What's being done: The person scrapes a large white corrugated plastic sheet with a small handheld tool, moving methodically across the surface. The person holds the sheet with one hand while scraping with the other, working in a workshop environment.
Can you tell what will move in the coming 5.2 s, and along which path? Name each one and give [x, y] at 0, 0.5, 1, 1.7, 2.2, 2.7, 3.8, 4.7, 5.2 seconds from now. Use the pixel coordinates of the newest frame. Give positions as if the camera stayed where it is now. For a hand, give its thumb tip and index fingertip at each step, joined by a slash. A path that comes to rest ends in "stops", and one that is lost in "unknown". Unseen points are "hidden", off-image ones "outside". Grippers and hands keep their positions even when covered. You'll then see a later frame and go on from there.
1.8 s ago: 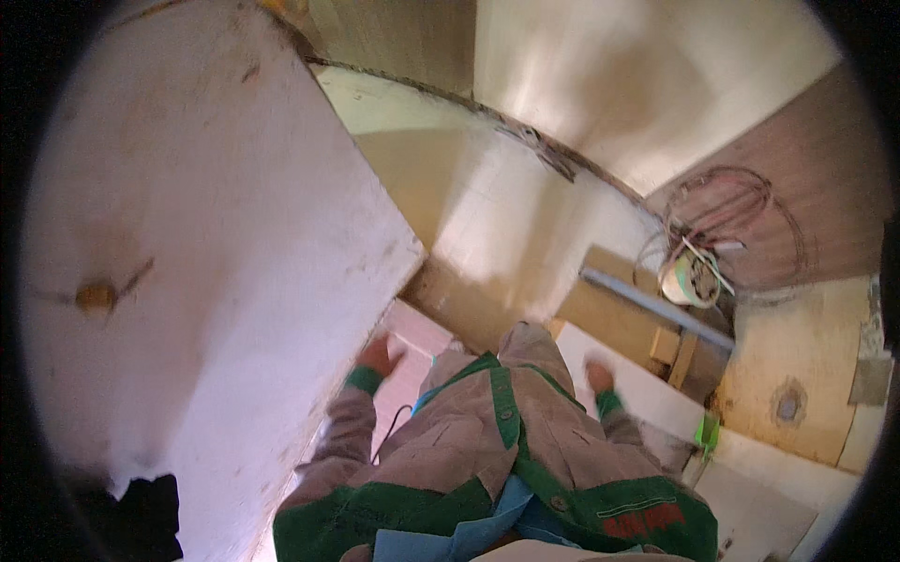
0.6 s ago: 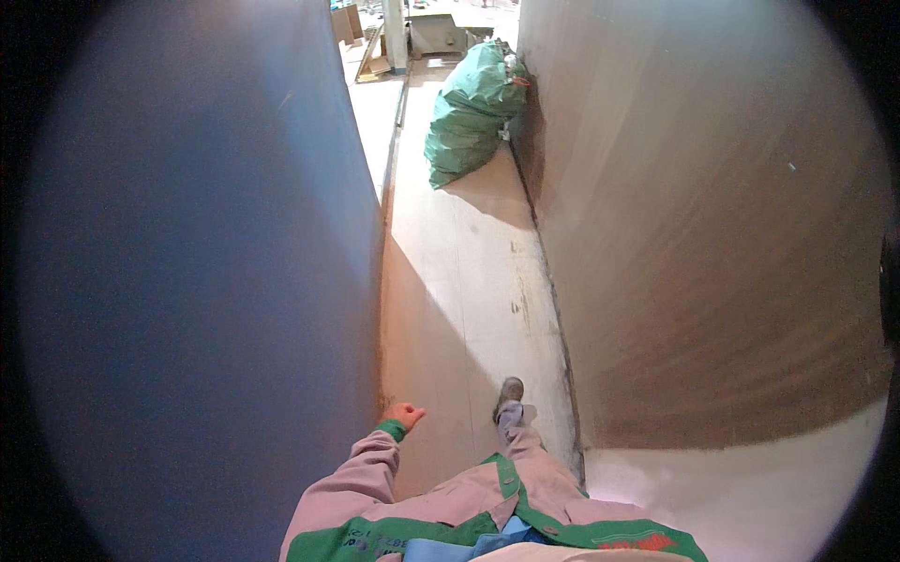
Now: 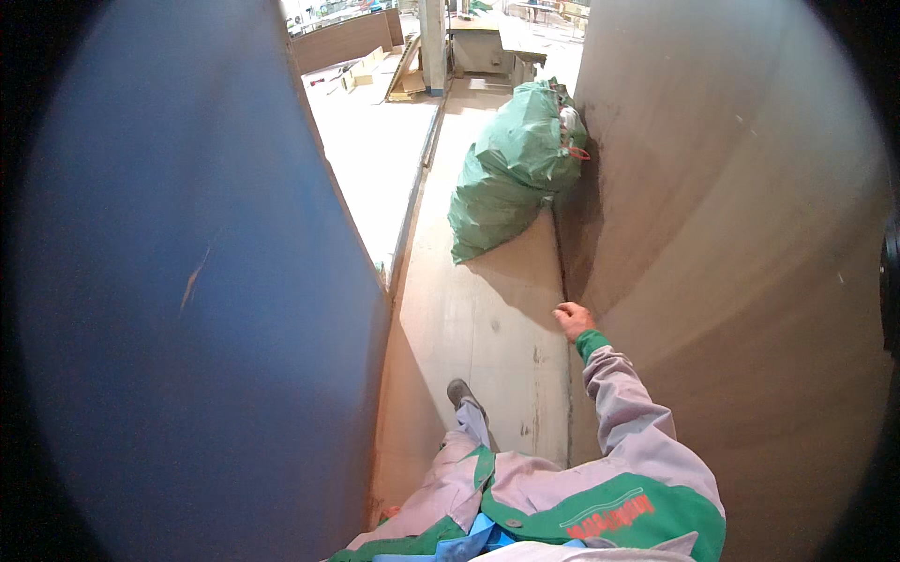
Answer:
left hand: [408, 507]/[405, 513] [392, 290]/[391, 299] [386, 247]/[381, 255] [337, 102]/[336, 108] [330, 125]/[331, 128] [303, 102]/[300, 108] [267, 88]/[266, 91] [253, 88]/[254, 90] [254, 73]/[253, 76]
right hand: [556, 315]/[559, 312] [551, 351]/[561, 357] [445, 138]/[449, 142] [425, 114]/[432, 120] [377, 86]/[383, 89] [355, 79]/[359, 82] [314, 76]/[318, 76] [279, 66]/[281, 67] [287, 71]/[289, 72]

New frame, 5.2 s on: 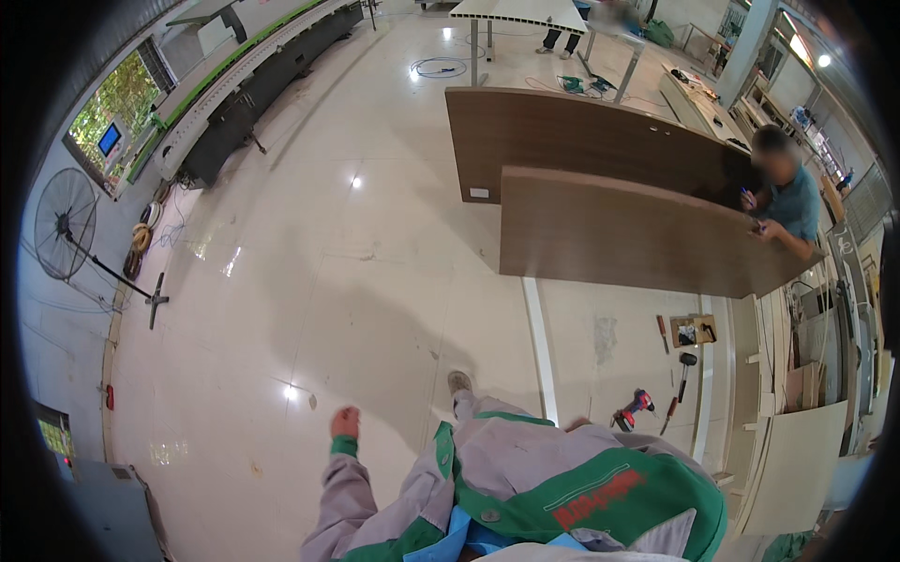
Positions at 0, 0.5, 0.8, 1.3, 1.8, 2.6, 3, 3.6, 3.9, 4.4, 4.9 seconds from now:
left hand: [356, 410]/[357, 415] [350, 347]/[349, 356] [319, 218]/[318, 226] [354, 137]/[350, 144] [405, 36]/[405, 40] [491, 13]/[481, 9] unknown
right hand: [556, 425]/[562, 425] [394, 160]/[402, 166] [412, 118]/[415, 128] [438, 60]/[441, 65] [515, 32]/[520, 39] [552, 25]/[557, 29] [549, 22]/[553, 24] [551, 24]/[555, 28] [550, 25]/[553, 29] [548, 12]/[552, 16] [549, 23]/[551, 26]

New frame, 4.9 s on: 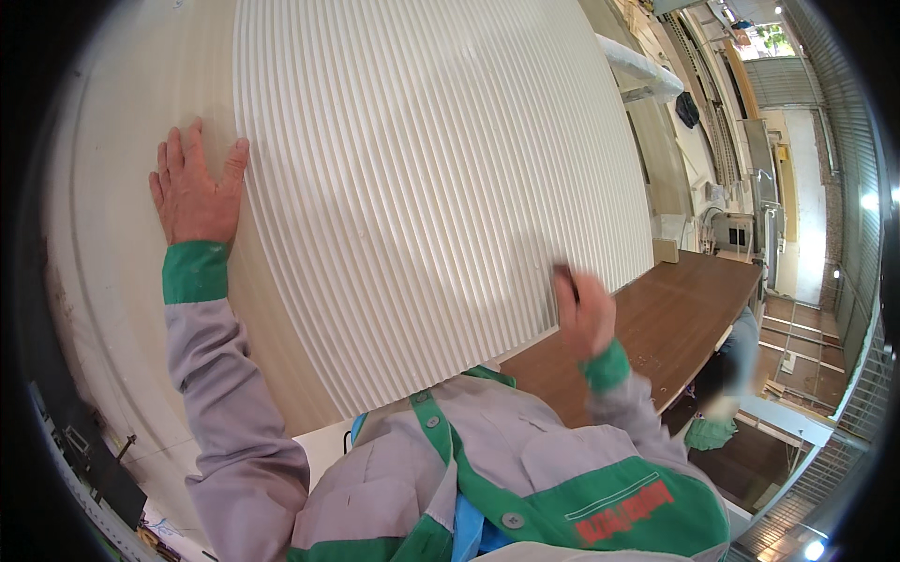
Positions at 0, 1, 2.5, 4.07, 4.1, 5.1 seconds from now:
folded reddish-brown sandpaper: [565, 278] [555, 226] hidden [569, 337] [565, 334] [553, 299]
left hand: [239, 146]/[192, 122] [236, 144]/[193, 116] [247, 139]/[205, 112] [245, 123]/[209, 93] [245, 125]/[209, 94] [254, 139]/[212, 111]
right hand: [559, 265]/[560, 264] [547, 210]/[552, 213] outside [564, 335]/[570, 337] [562, 333]/[568, 337] [544, 288]/[546, 282]

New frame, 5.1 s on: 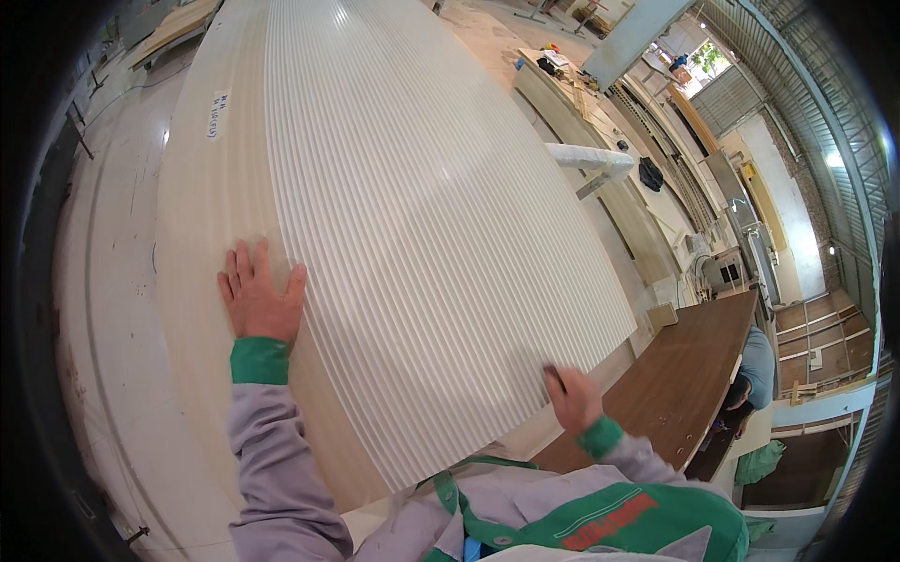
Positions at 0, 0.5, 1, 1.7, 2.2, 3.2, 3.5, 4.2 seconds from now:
folded reddish-brown sandpaper: [553, 375] [424, 111] [560, 391] [487, 226] [578, 414] [492, 224] [559, 377] [548, 348]
right hand: [544, 370]/[546, 365] [425, 119]/[433, 124] [552, 382]/[554, 377] [482, 230]/[495, 233] [573, 416]/[577, 417] [486, 229]/[501, 237] [553, 366]/[554, 365] [539, 339]/[543, 341]

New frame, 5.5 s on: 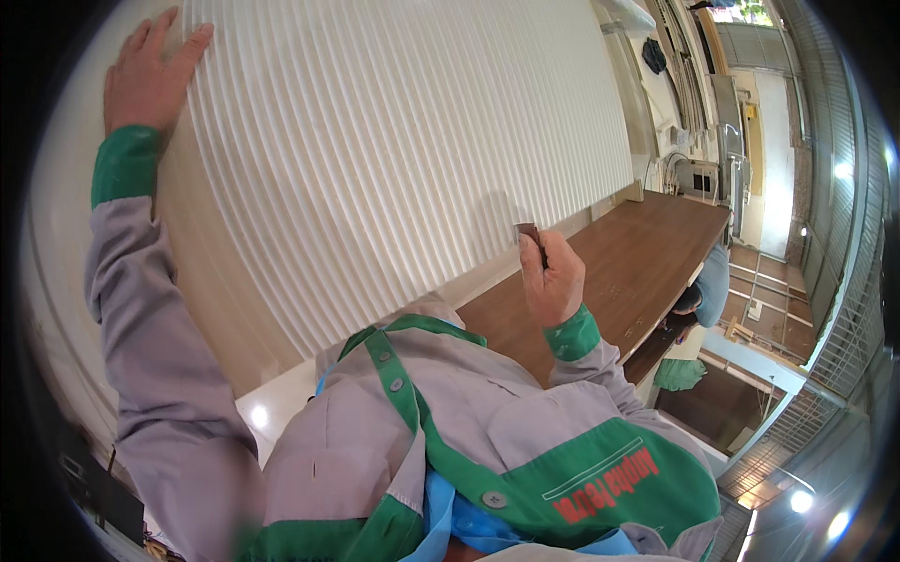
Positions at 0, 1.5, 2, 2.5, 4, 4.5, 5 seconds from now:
folded reddish-brown sandpaper: [532, 239] hidden [522, 275] [514, 183] hidden [530, 305] [483, 87]
left hand: [196, 33]/[167, 8] [208, 25]/outside [202, 26]/[173, 2] [205, 36]/[175, 11] [211, 22]/[175, 2] [206, 20]/outside [214, 26]/outside
right hand: [530, 243]/[531, 241] outside [523, 268]/[529, 276] [508, 177]/[513, 180] outside [527, 297]/[529, 293] [474, 77]/[485, 90]

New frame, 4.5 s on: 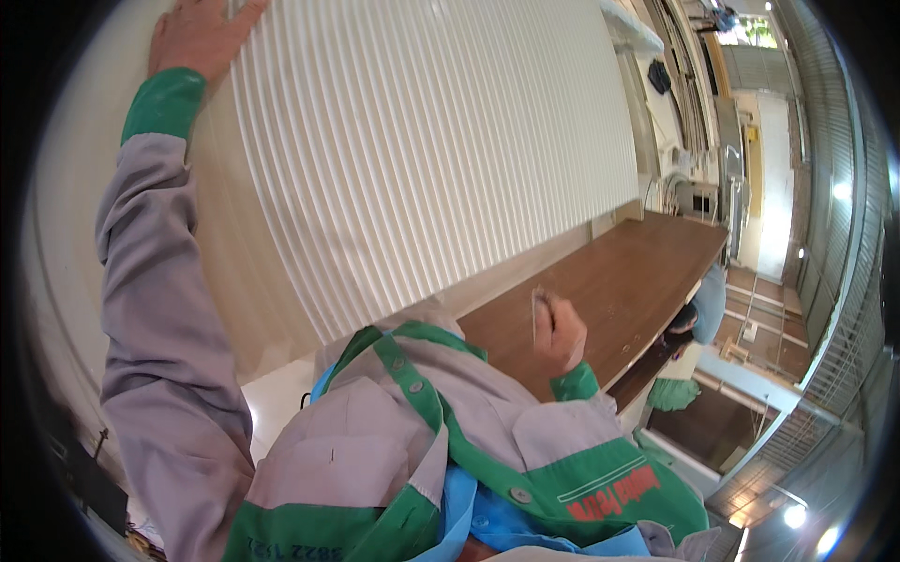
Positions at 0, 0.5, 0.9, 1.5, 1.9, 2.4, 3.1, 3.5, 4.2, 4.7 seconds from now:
folded reddish-brown sandpaper: [540, 309] [509, 97] outside [512, 208] outside [509, 171] [514, 194] [533, 297] [478, 12] [528, 245]
left hand: [246, 3]/outside [255, 10]/outside [258, 15]/outside [266, 14]/outside [272, 12]/outside [280, 9]/outside [284, 1]/outside outside outside outside
right hand: [537, 301]/[539, 297] [501, 87]/[509, 100] outside [507, 199]/[513, 205] outside [500, 161]/[507, 165] [508, 191]/[515, 196] [531, 291]/[530, 284] [467, 8]/[483, 25] [517, 226]/[521, 220]

